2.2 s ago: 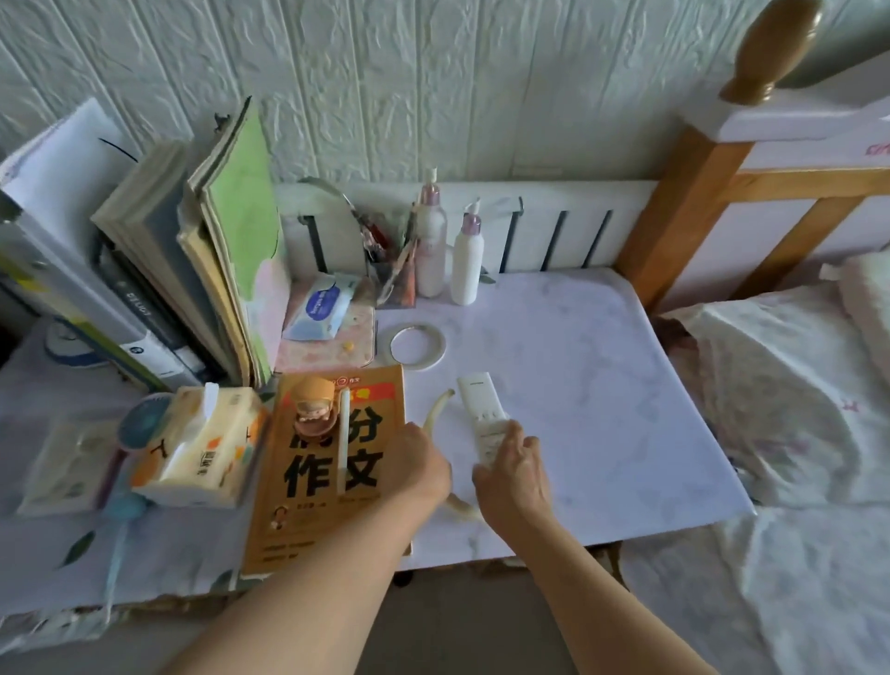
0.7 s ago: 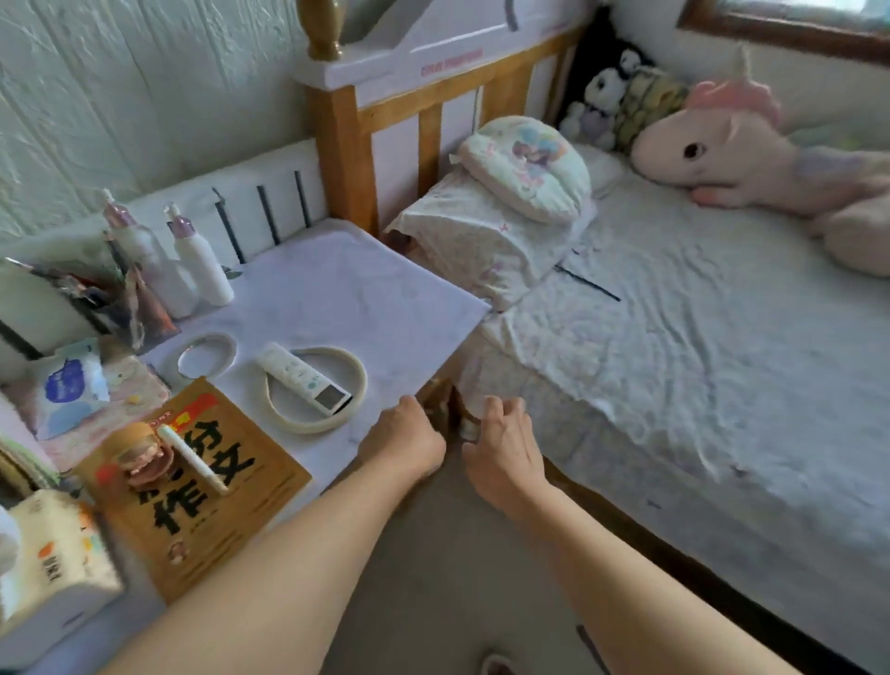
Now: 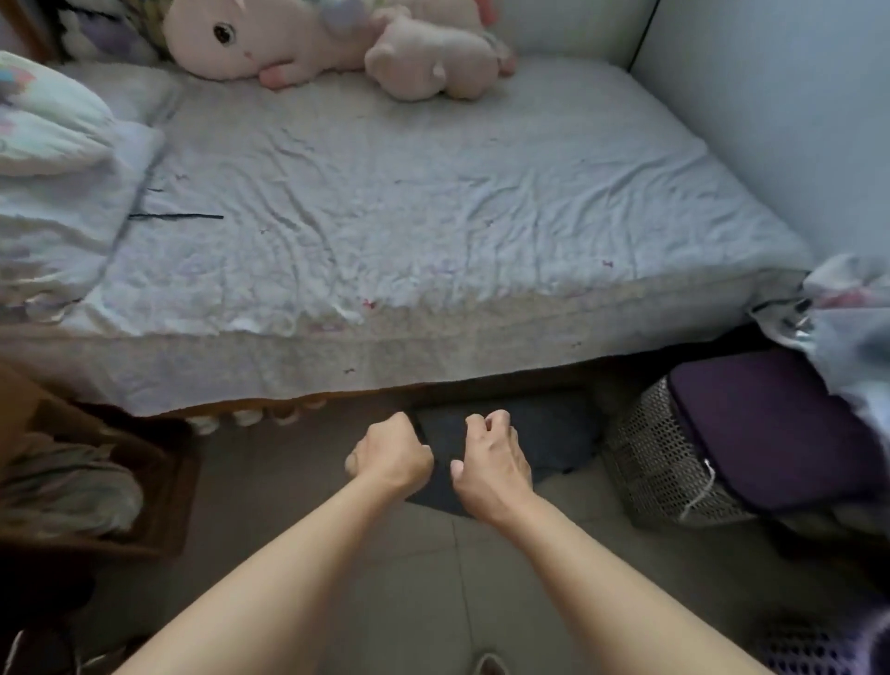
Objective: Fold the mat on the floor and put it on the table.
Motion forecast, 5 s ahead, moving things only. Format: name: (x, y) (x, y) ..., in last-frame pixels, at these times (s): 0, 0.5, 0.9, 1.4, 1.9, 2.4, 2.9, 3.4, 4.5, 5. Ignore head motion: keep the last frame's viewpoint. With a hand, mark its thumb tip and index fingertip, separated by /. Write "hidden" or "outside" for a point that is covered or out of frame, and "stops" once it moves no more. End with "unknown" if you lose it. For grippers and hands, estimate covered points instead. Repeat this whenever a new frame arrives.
gray felt mat: (501, 443) (501, 443) (501, 443) (501, 443) (501, 443) (502, 442) (503, 455) (488, 477) (474, 478) (476, 472)
left hand: (423, 440)/(410, 432) (547, 445)/(535, 434) (551, 441)/(538, 432) (530, 472)/(516, 459) (498, 452)/(490, 432) (500, 421)/(492, 391) (490, 430)/(490, 425) (472, 457)/(473, 448) (486, 515)/(479, 477) (475, 484)/(476, 477)
right hand: (452, 453)/(469, 421) (595, 471)/(606, 452) (589, 457)/(597, 444) (568, 478)/(564, 456) (531, 458)/(531, 433) (522, 445)/(521, 419) (522, 442)/(523, 415) (508, 445)/(498, 435) (499, 491)/(493, 472) (507, 493)/(505, 486)

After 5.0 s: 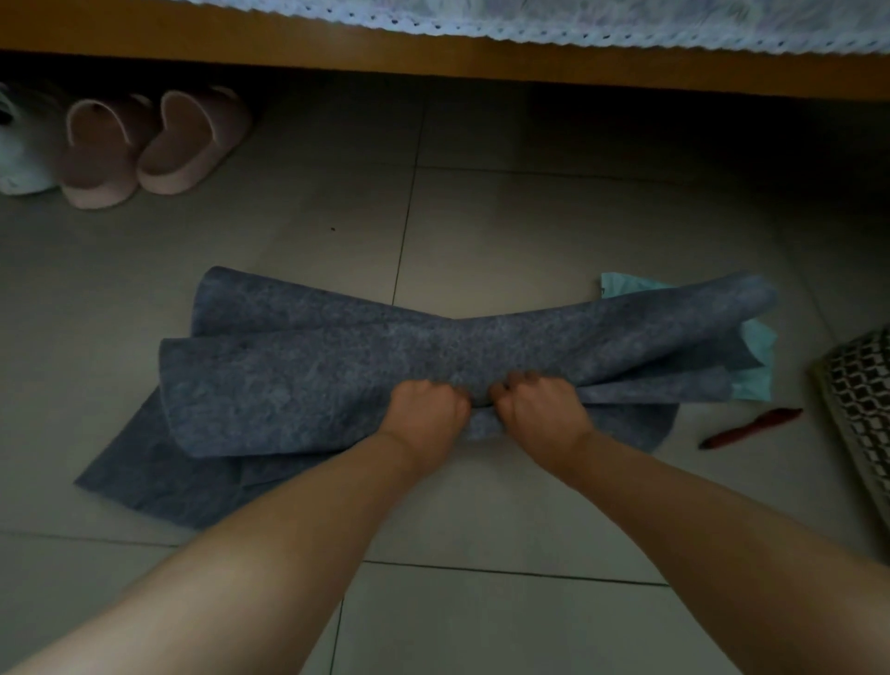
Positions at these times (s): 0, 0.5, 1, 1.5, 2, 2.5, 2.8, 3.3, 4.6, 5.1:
gray felt mat: (452, 379) (451, 334) outside hidden hidden hidden hidden hidden hidden hidden
left hand: (441, 408)/(451, 394) (395, 321)/(413, 308) unknown
right hand: (526, 453)/(523, 431) (512, 330)/(502, 314) unknown

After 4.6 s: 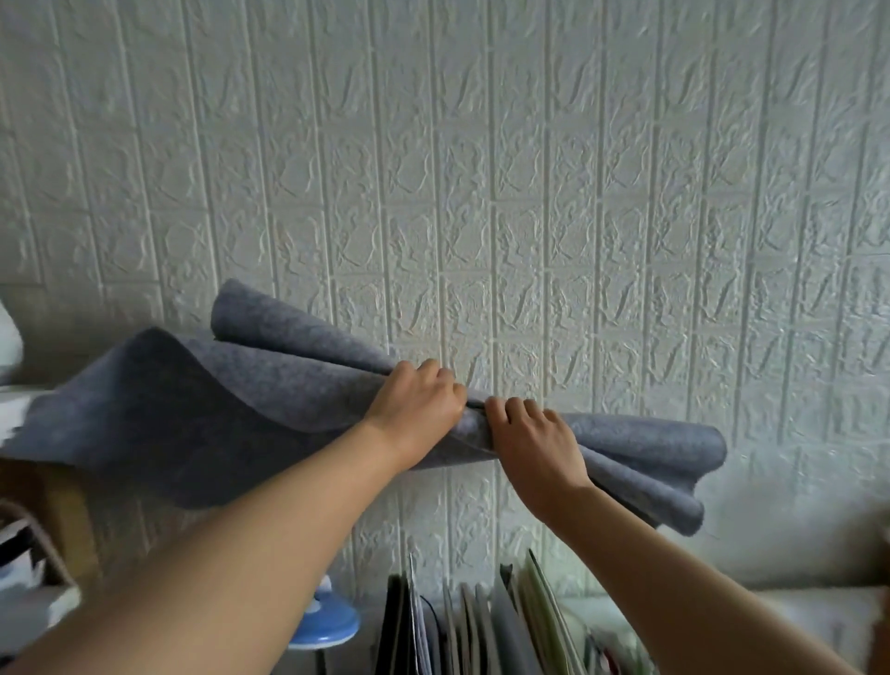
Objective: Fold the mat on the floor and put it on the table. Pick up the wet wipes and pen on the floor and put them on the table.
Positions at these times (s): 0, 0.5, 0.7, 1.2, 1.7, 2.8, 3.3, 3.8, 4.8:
gray felt mat: (445, 418) (450, 549) (450, 559) (423, 524) (423, 524) hidden hidden hidden hidden
left hand: (436, 393)/(447, 385) (436, 559)/(450, 527) (486, 621)/(468, 538) (564, 575)/(541, 512) outside/(687, 633) unknown
right hand: (510, 446)/(499, 413) (515, 601)/(484, 540) (504, 639)/(490, 534) (584, 588)/(570, 514) outside/(731, 661) unknown

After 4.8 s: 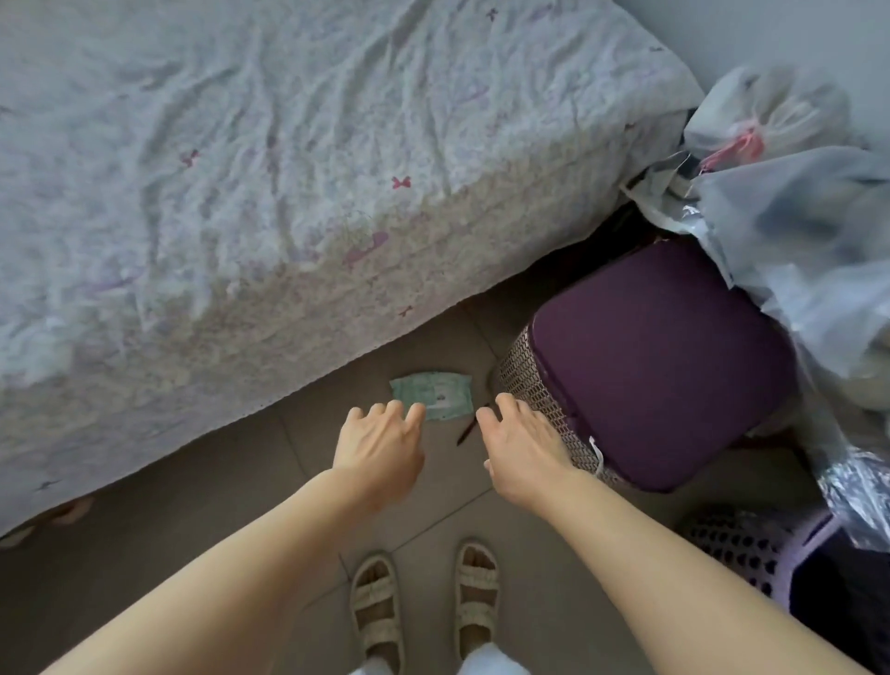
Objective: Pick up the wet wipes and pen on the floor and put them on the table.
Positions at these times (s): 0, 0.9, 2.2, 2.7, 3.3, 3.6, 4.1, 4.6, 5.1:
green wet wipes pack: (432, 395) (432, 395) (431, 396) (431, 395) (431, 403) (427, 405) (412, 396) (229, 389) hidden
red pen: (469, 429) (469, 429) (459, 396) (452, 407) (451, 416) (449, 415) (446, 402) (299, 393) hidden
left hand: (418, 436)/(416, 407) (436, 438)/(434, 414) (407, 418)/(409, 389) (402, 408)/(406, 395) (400, 410)/(406, 399) (392, 422)/(400, 406) (356, 423)/(368, 411) (55, 501)/(91, 459) unknown
right hand: (493, 455)/(484, 414) (467, 446)/(461, 425) (453, 412)/(452, 389) (452, 403)/(448, 397) (449, 411)/(447, 403) (453, 411)/(448, 405) (445, 393)/(441, 387) (271, 392)/(274, 370) unknown

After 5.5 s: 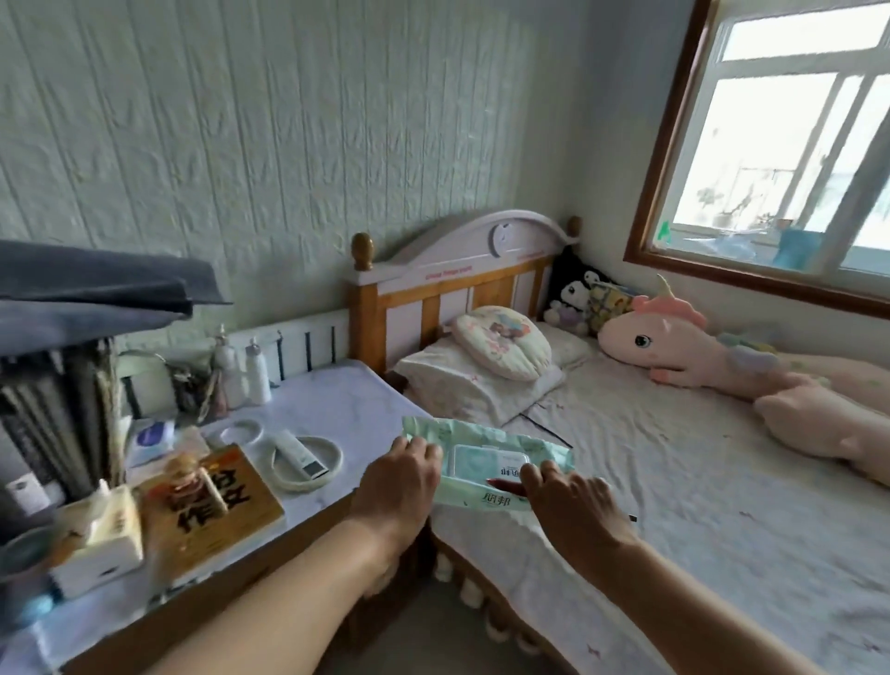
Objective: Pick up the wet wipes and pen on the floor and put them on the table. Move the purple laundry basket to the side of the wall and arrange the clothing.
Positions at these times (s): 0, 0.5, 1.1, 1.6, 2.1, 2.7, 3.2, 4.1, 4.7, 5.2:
green wet wipes pack: (485, 465) (312, 423) (311, 395) (350, 390) (339, 410) (339, 410) (339, 410) (339, 410) (339, 410) hidden
red pen: (535, 494) (345, 418) (336, 379) (354, 371) (331, 411) (309, 421) (301, 430) (295, 417) (295, 417) hidden
left hand: (415, 462)/(434, 446) (240, 436)/(261, 414) (259, 394)/(272, 382) (298, 384)/(314, 370) (288, 409)/(299, 402) (277, 437)/(287, 423) (274, 435)/(283, 424) (311, 394)/(323, 381) (436, 486)/(463, 462) outside
right hand: (522, 486)/(519, 461) (352, 419)/(345, 407) (340, 381)/(335, 381) (361, 377)/(360, 377) (330, 412)/(332, 410) (312, 428)/(304, 413) (314, 431)/(308, 423) (364, 392)/(368, 384) (485, 506)/(502, 481) outside

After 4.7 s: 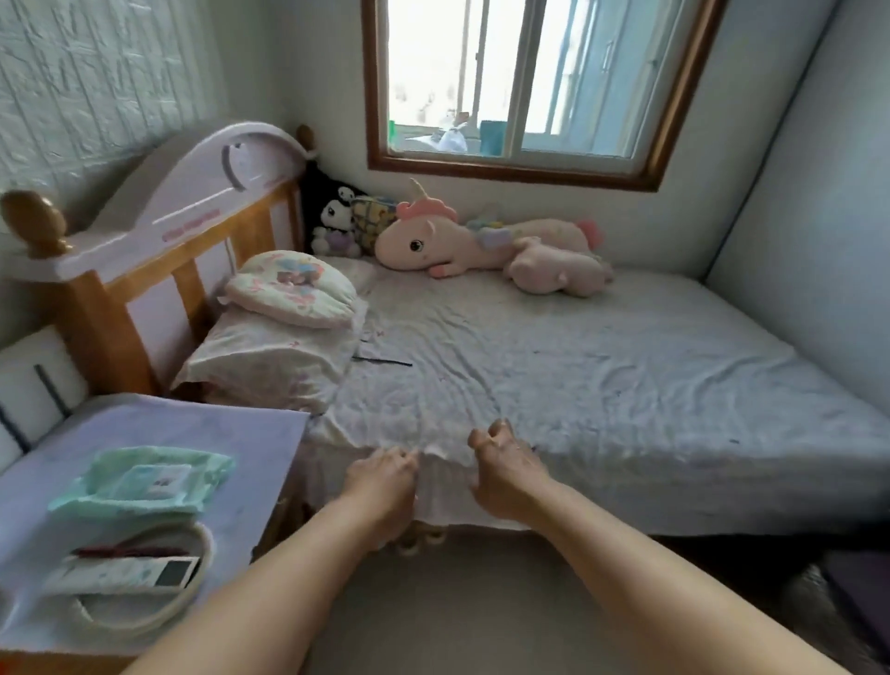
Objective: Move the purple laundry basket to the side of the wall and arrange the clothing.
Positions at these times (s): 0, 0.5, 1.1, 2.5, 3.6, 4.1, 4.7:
left hand: (413, 484)/(419, 442) outside/(831, 618) outside outside outside outside outside
right hand: (479, 470)/(472, 436) outside outside outside outside outside unknown

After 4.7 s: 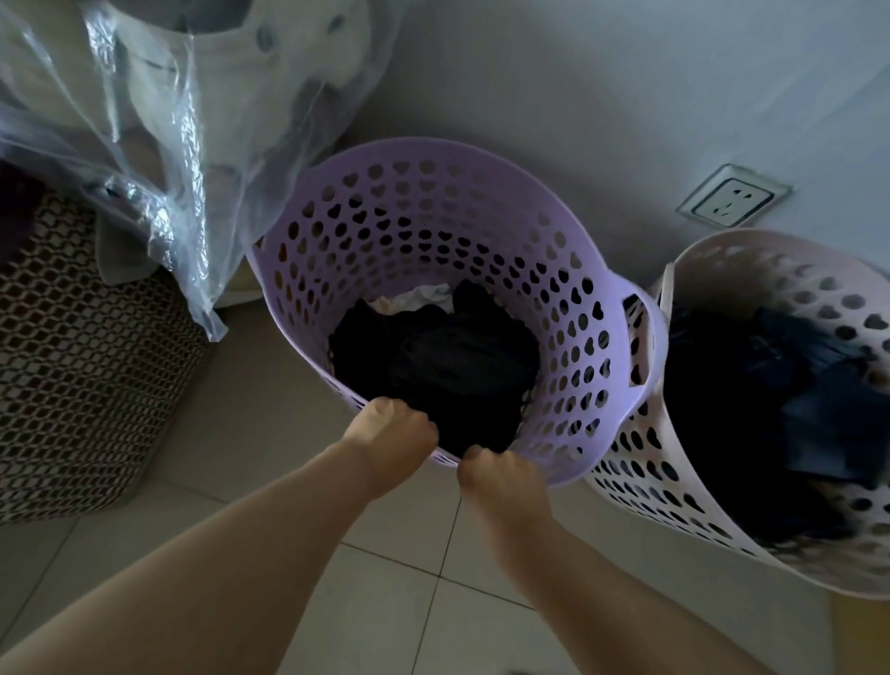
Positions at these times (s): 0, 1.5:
purple perforated laundry basket: (445, 313) (461, 285)
left hand: (409, 429)/(420, 425) (395, 415)/(410, 405)

